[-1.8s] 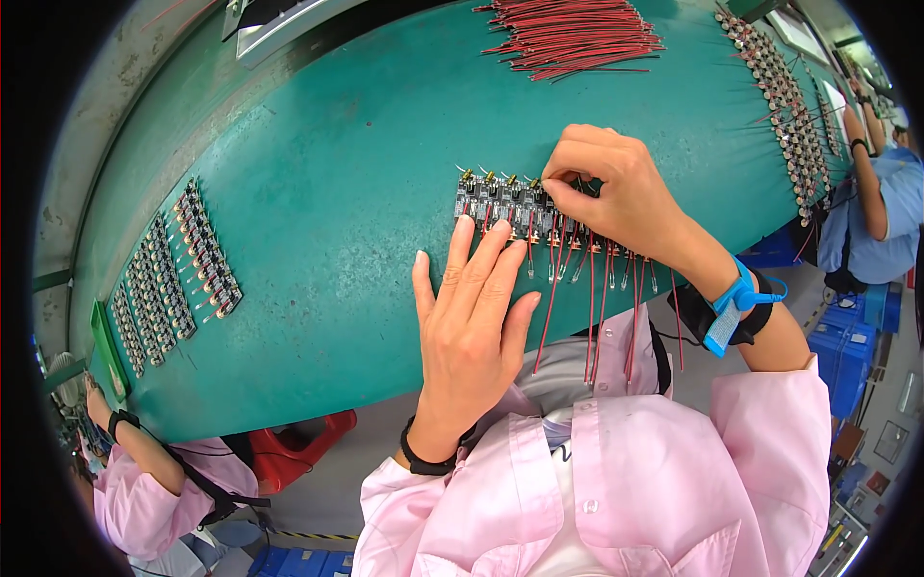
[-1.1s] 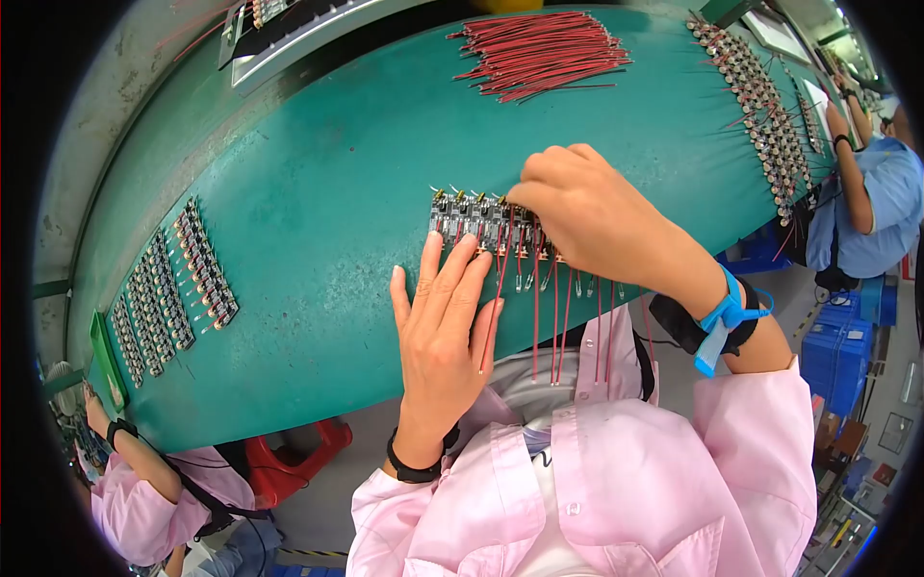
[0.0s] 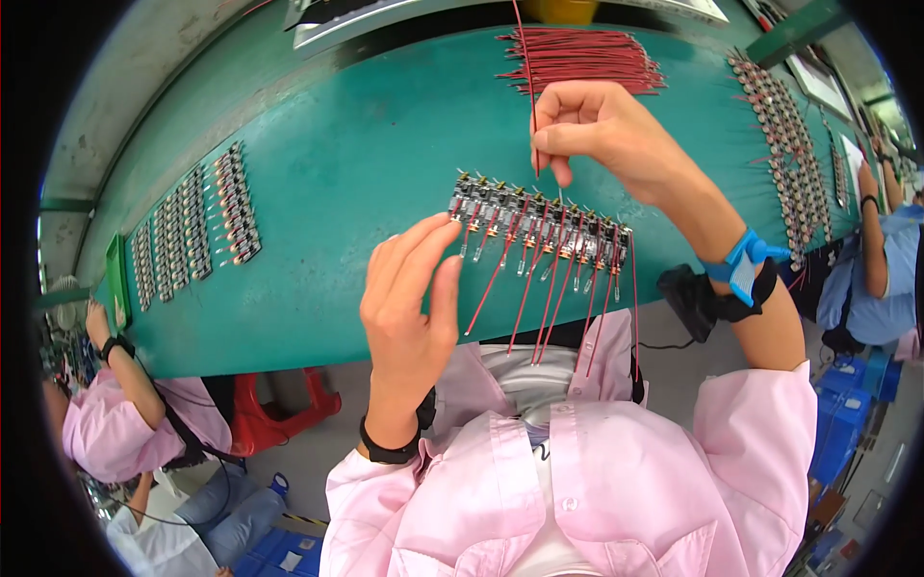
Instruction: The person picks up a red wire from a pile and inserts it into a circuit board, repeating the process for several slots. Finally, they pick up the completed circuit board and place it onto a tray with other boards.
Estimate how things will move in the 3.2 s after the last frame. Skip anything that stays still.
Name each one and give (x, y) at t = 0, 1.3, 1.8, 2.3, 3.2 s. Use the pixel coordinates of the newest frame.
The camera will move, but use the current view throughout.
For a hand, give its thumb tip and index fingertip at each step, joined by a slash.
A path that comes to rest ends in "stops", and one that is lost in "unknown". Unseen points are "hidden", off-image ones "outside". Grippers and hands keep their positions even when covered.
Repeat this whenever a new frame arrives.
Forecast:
red wire: (527, 75) (443, 117) (449, 122) (489, 106) (533, 95)
left hand: (448, 256)/(449, 228) (450, 249)/(447, 251) (450, 248)/(446, 253) (459, 251)/(454, 241) (482, 275)/(492, 236)
right hand: (537, 145)/(547, 149) (460, 236)/(467, 232) (467, 239)/(470, 237) (481, 217)/(484, 216) (528, 182)/(541, 184)

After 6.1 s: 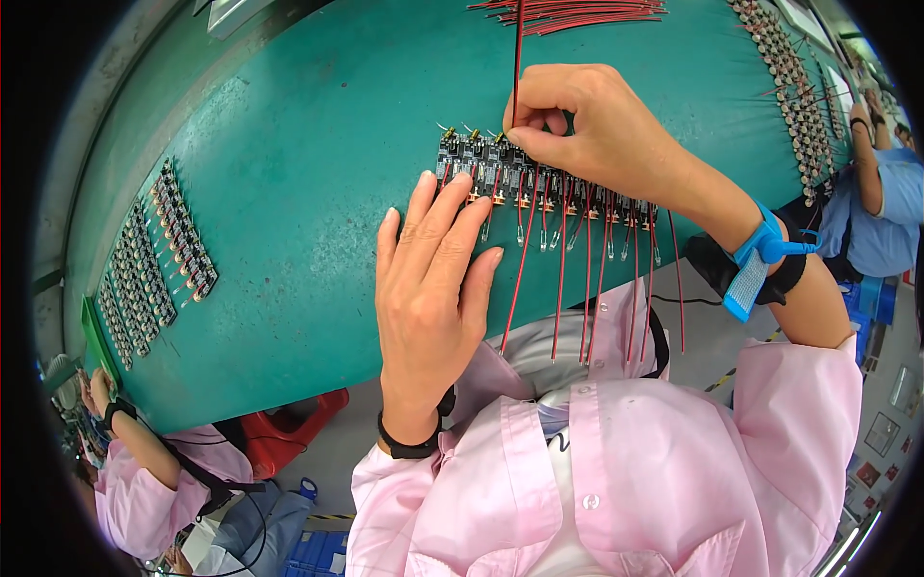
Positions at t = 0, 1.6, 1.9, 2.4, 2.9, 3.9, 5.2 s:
red wire: (518, 61) (503, 262) stops
red wire: hidden hidden outside outside outside (512, 30) (530, 73)
right hand: (518, 132)/(523, 124) outside outside (492, 48)/(484, 65) (466, 112)/(470, 111) (500, 130)/(506, 129) (502, 131)/(506, 126)

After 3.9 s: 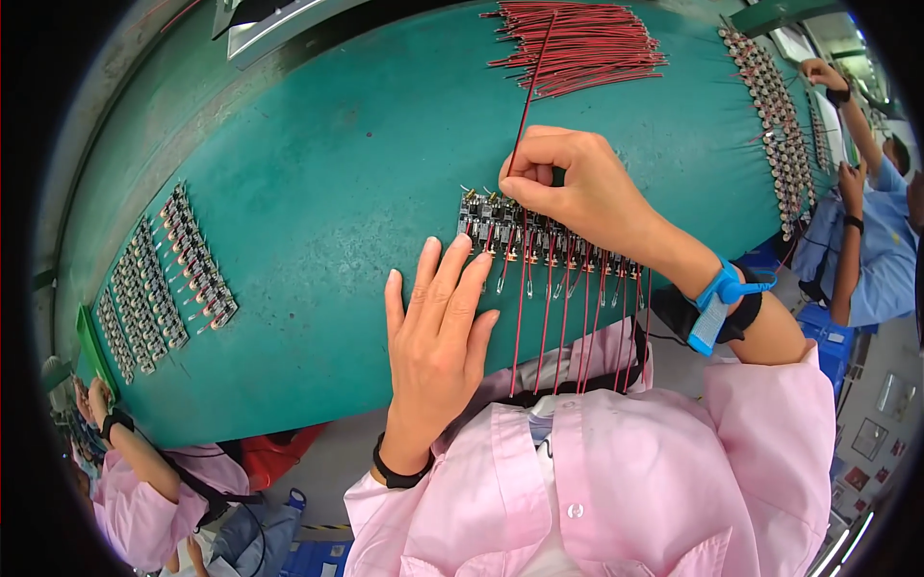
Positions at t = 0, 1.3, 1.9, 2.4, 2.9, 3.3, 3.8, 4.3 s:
red wire: (531, 89) (544, 133) (543, 152) (551, 151) (555, 162) (563, 141) (566, 133) (568, 126)

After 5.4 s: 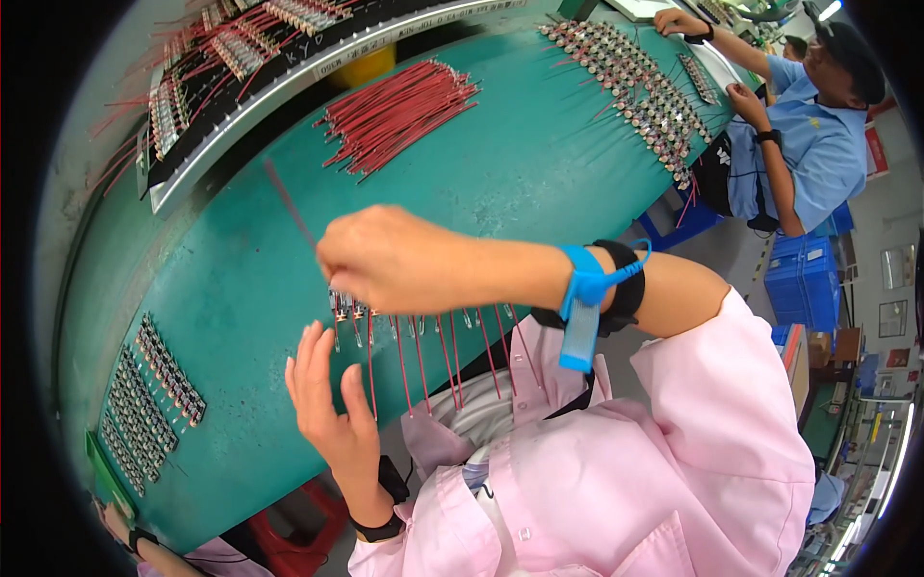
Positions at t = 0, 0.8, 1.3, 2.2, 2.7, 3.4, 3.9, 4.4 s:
red wire: (292, 209) (274, 299) (280, 295) (201, 302) (203, 298) (207, 297) hidden hidden
circuit board strip with red wires: (660, 144) (660, 144) (660, 144) (660, 144) (663, 143) (667, 155) (690, 178) (753, 130)
left hand: (353, 365)/(331, 330) (351, 362)/(351, 359) (344, 366)/(343, 363) (260, 352)/(265, 348) stops
right hand: (346, 277)/(350, 269) (363, 357)/(380, 335) (358, 352)/(373, 338) (686, 181)/(673, 184) (677, 183)/(664, 188) (687, 201)/(677, 200) (710, 223)/(698, 221) (772, 177)/(762, 174)

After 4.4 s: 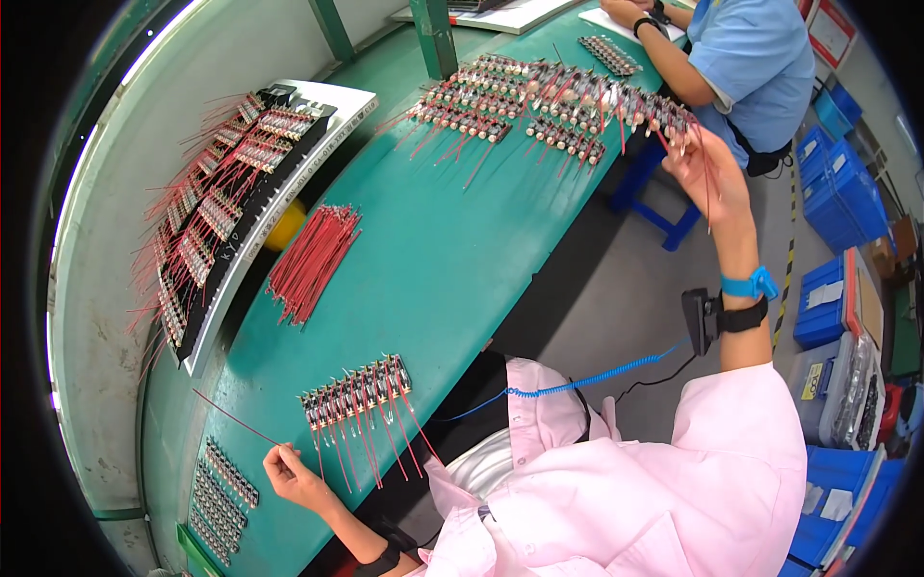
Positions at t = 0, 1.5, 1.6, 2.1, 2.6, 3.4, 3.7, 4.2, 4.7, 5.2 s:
red wire: hidden (236, 451) (236, 451) (236, 454) (237, 451) (238, 442) (230, 459) (374, 410) (360, 441) (277, 373)
circuit board strip with red wires: (614, 101) (558, 46) (557, 45) (552, 48) (553, 49) (544, 66) stops
right hand: (695, 131)/(680, 136) (597, 69)/(589, 72) (595, 69)/(588, 71) (593, 74)/(586, 78) (592, 77)/(589, 81) (607, 75)/(601, 78) (681, 61)/(679, 73) (407, 480)/(394, 468) (361, 476)/(355, 476) (313, 439)/(322, 437)

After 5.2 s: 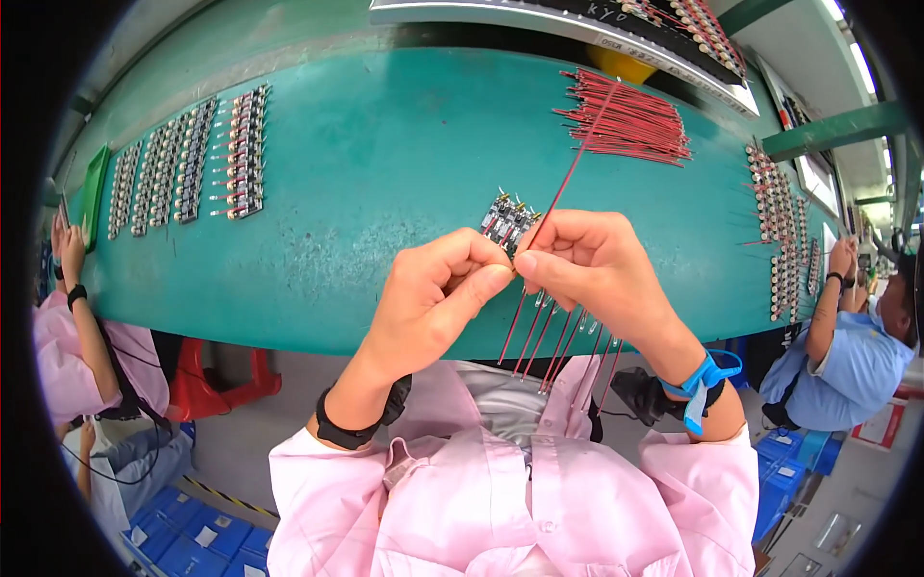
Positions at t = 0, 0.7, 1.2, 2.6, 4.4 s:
red wire: (575, 162) (648, 159) (614, 176) (607, 176) (524, 288)
left hand: (503, 270)/(500, 278) (487, 303)/(494, 255) (491, 318)/(497, 261) (493, 319)/(498, 264) (496, 309)/(499, 252)
right hand: (519, 265)/(520, 269) (589, 218)/(594, 218) (545, 222)/(547, 216) (545, 220)/(547, 217) (543, 230)/(542, 223)

